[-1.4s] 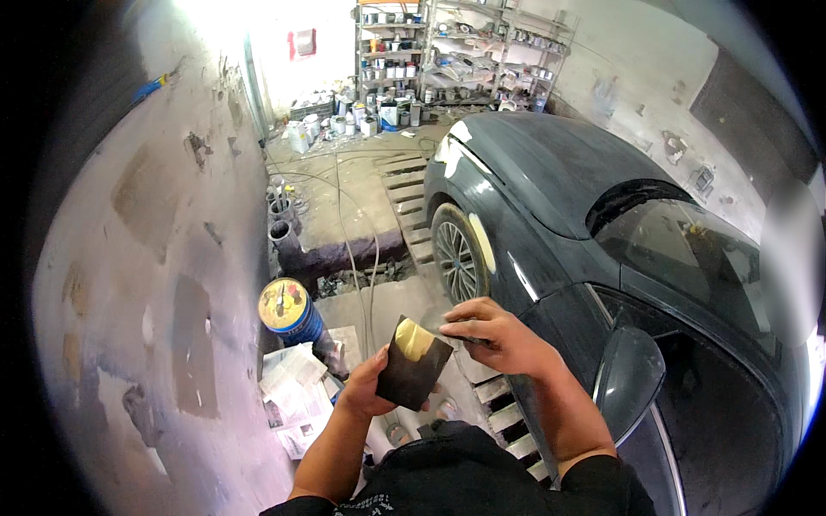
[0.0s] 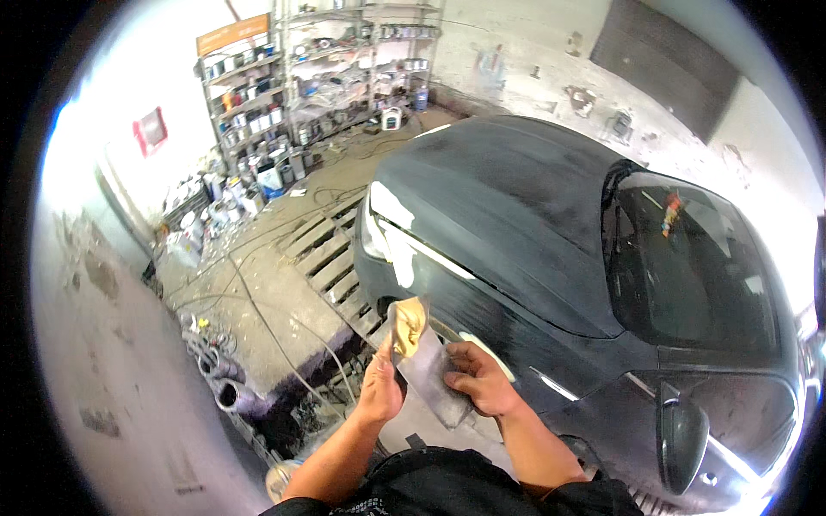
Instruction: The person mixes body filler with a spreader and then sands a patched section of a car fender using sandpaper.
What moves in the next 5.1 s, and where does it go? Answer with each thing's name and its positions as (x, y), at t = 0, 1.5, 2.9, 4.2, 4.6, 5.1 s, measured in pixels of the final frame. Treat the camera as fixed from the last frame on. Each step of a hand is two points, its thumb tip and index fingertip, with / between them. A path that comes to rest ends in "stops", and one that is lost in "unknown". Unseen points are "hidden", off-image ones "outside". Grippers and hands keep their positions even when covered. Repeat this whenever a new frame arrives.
metal mixing plate with yellow filler: (407, 338) (360, 307) (379, 311) (351, 347) (372, 340) (376, 308)
thin metal spreader: (436, 379) (419, 367) (411, 309) (370, 343) (443, 341) (384, 335)
left hand: (382, 355)/(399, 325) (338, 312)/(368, 287) (359, 312)/(392, 298) (330, 316)/(379, 341) (346, 314)/(393, 334) (358, 302)/(391, 295)
right hand: (447, 381)/(443, 349) (425, 371)/(436, 347) (406, 352)/(403, 315) (374, 385)/(362, 358) (438, 372)/(435, 339) (388, 366)/(383, 335)

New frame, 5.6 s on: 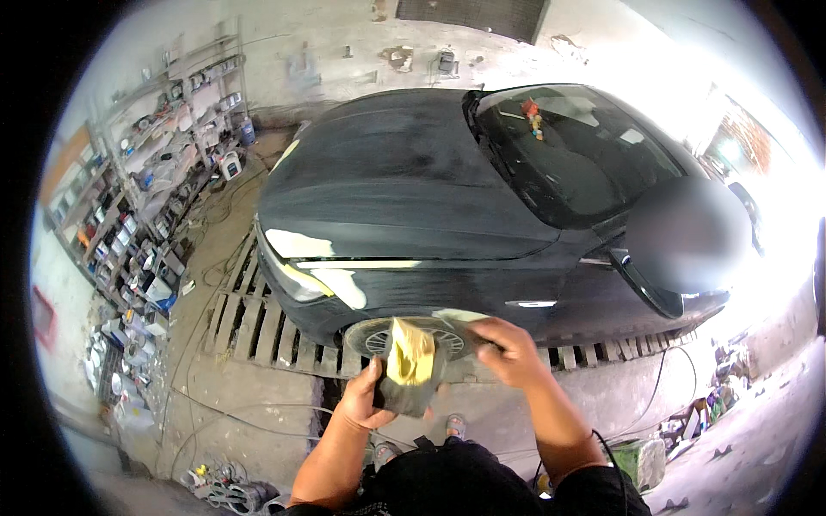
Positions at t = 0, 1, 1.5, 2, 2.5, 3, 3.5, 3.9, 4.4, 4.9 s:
metal mixing plate with yellow filler: (410, 368) (412, 374) (432, 342) (455, 321) (490, 313) (459, 325) (471, 317) (451, 349) (412, 373) (399, 367)
thin metal spreader: (472, 335) (457, 347) (461, 372) (512, 345) (510, 336) (498, 305) (494, 319) (504, 355) (469, 346) (455, 348)
left hand: (371, 357)/(418, 346) (376, 359)/(421, 357) (421, 357)/(430, 327) (450, 336)/(449, 302) (476, 330)/(481, 317) (438, 299)/(468, 320) (453, 303)/(473, 309) (436, 333)/(455, 347) (400, 364)/(416, 369) (384, 361)/(402, 357)
right hand: (479, 351)/(468, 328) (473, 362)/(460, 343) (471, 372)/(463, 353) (517, 345)/(511, 329) (509, 321)/(504, 304) (503, 330)/(495, 304) (484, 345)/(489, 321) (502, 366)/(505, 354) (462, 357)/(471, 343) (447, 358)/(455, 344)

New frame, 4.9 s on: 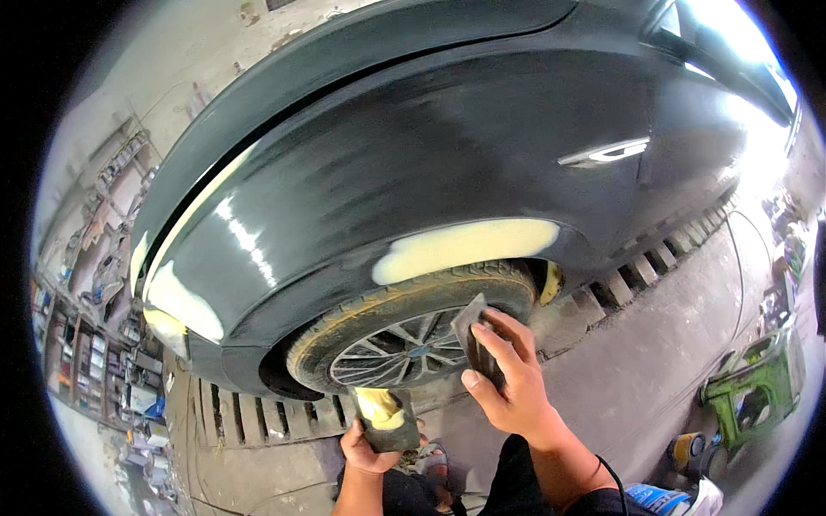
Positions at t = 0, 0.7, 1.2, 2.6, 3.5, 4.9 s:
metal mixing plate with yellow filler: (386, 419) (375, 458) (344, 402) (320, 464) (328, 433) (374, 402)
thin metal spreader: (479, 341) (416, 384) (387, 401) (365, 423) (390, 386) (415, 403)
left hand: (347, 420)/(385, 394) (340, 447)/(401, 425) (307, 420)/(351, 417) (309, 461)/(340, 444) (282, 413)/(363, 412) (335, 398)/(372, 378)
right hand: (470, 375)/(476, 331) (522, 296)/(560, 253) (344, 310)/(366, 252) (429, 249)/(513, 218) (383, 362)/(394, 313) (417, 441)/(404, 423)

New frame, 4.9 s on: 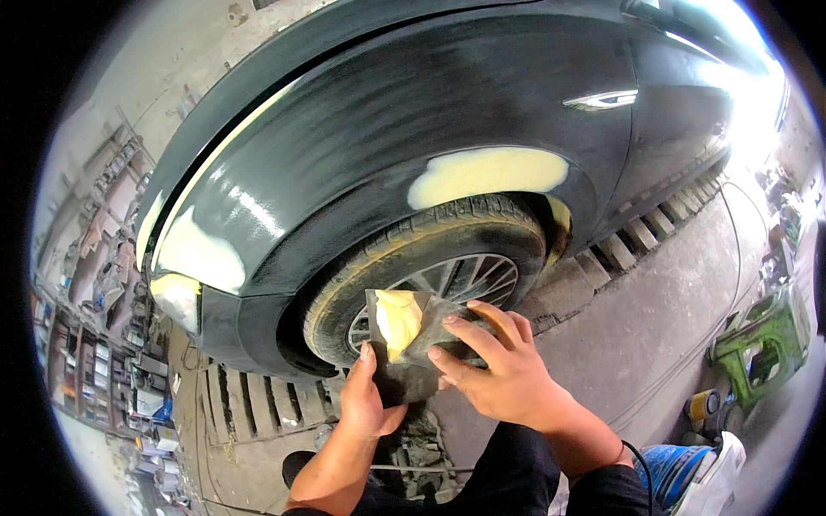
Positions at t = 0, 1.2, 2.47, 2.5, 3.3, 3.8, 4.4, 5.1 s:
metal mixing plate with yellow filler: (403, 346) (345, 359) (312, 342) (311, 342) (310, 344) (334, 331) (341, 308) (352, 357)
thin metal spreader: (448, 338) (426, 197) (430, 201) (425, 196) (464, 200) (422, 307) (449, 303) (483, 202)
left hand: (363, 342)/(398, 322) (305, 363)/(336, 333) (309, 378)/(300, 318) (308, 379)/(299, 318) (306, 378)/(295, 321) (330, 366)/(322, 308) (346, 354)/(330, 296) (353, 389)/(343, 341)
right hand: (451, 383)/(438, 359) (414, 239)/(412, 190) (415, 246)/(417, 199) (411, 241)/(411, 193) (441, 233)/(463, 183) (418, 351)/(416, 298) (451, 346)/(442, 313) (466, 239)/(478, 194)

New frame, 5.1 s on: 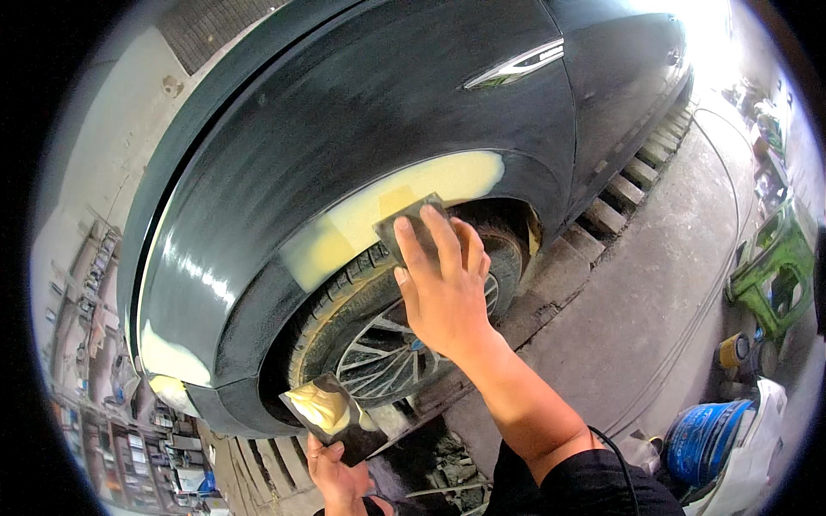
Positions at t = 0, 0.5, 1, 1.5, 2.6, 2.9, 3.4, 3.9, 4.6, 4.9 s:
metal mixing plate with yellow filler: (334, 418) (337, 419) (336, 420) (336, 423) (337, 427) (341, 423) (342, 420) (322, 399) (321, 414) (320, 420)
thin metal spreader: (413, 232) (427, 221) (405, 226) (401, 221) (424, 193) (400, 254) (418, 237) (408, 378) (403, 237) (452, 207)
left hand: (341, 449)/(323, 403) (344, 448)/(327, 403) (343, 449)/(327, 403) (342, 451)/(324, 405) (343, 457)/(328, 411) (347, 453)/(333, 407) (349, 452)/(332, 404) (326, 438)/(301, 378) (328, 451)/(308, 398) (326, 455)/(306, 402)
right hand: (409, 276)/(401, 227) (418, 261)/(415, 214) (402, 272)/(386, 225) (395, 265)/(379, 220) (409, 242)/(410, 187) (392, 293)/(382, 247) (406, 276)/(411, 224) (431, 414)/(409, 384) (399, 279)/(385, 235) (433, 243)/(449, 188)

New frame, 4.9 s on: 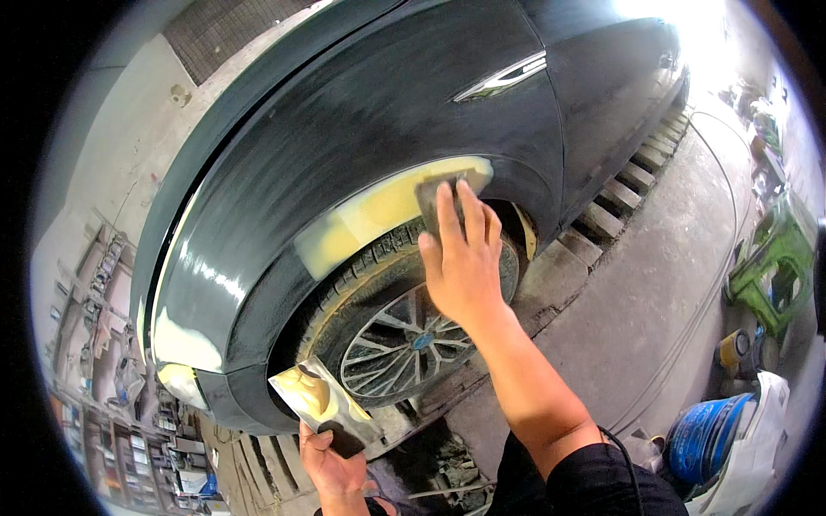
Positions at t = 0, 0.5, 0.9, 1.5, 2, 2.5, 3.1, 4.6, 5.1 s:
metal mixing plate with yellow filler: (324, 405) (328, 399) (323, 382) (397, 378) (410, 412) (394, 383) (350, 406) (363, 404) (373, 365)
thin metal spreader: (447, 206) (401, 287) (449, 363) (439, 406) (420, 397) (428, 358) (500, 202) (484, 212) (435, 385)
left hand: (328, 438)/(312, 388) (330, 432)/(316, 383) (333, 419)/(308, 366) (400, 425)/(386, 384) (391, 420)/(393, 390) (387, 405)/(372, 375) (346, 431)/(323, 401) (359, 426)/(340, 400) (376, 388)/(355, 356)
right hand: (430, 240)/(444, 190) (396, 325)/(399, 274) (462, 388)/(451, 356) (443, 401)/(438, 372) (457, 419)/(419, 412) (448, 403)/(430, 372) (486, 232)/(501, 188) (473, 244)/(483, 201) (456, 413)/(427, 378)

